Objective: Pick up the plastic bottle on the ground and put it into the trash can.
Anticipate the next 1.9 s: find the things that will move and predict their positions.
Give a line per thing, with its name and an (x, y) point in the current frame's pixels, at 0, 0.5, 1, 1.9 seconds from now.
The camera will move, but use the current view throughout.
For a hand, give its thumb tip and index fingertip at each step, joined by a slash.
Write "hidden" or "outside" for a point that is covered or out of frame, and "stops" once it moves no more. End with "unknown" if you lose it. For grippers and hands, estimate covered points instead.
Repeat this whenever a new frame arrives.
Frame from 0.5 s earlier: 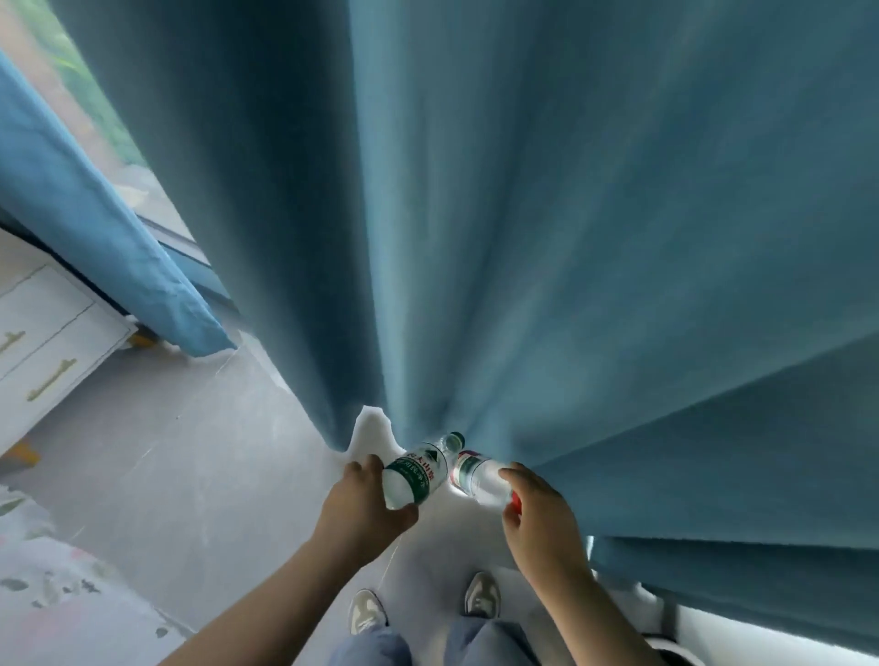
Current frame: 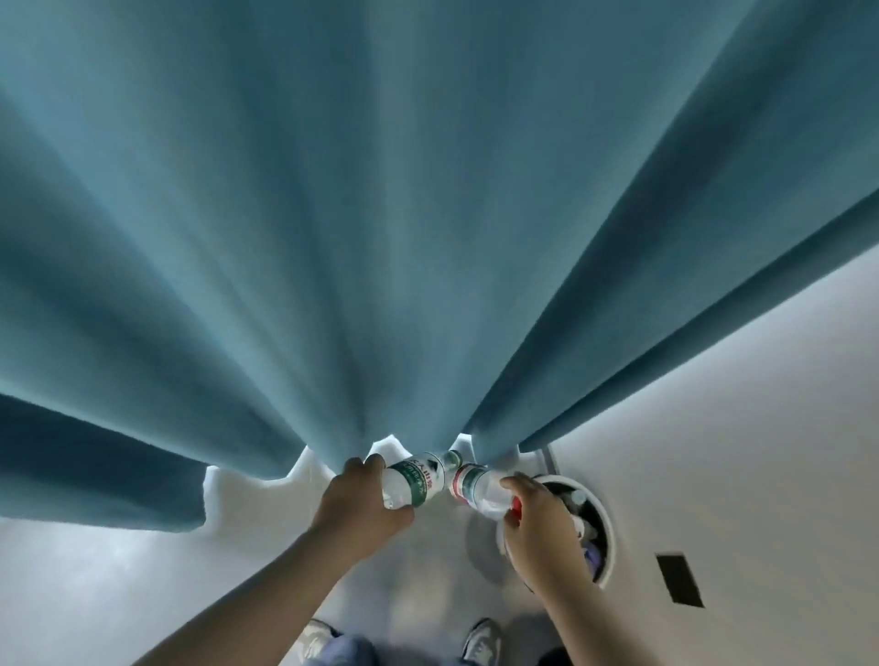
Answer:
green-label plastic bottle: (416, 479) (620, 514) (589, 488) (567, 502)
red-capped clear plastic bottle: (482, 490) (699, 555) (640, 567) (571, 564)
left hand: (415, 502)/(385, 467) (619, 530)/(595, 486) (589, 507)/(575, 470) (560, 520)/(562, 491)
right hand: (516, 503)/(500, 471) (725, 584)/(711, 568) (656, 588)/(652, 577) (582, 581)/(577, 569)

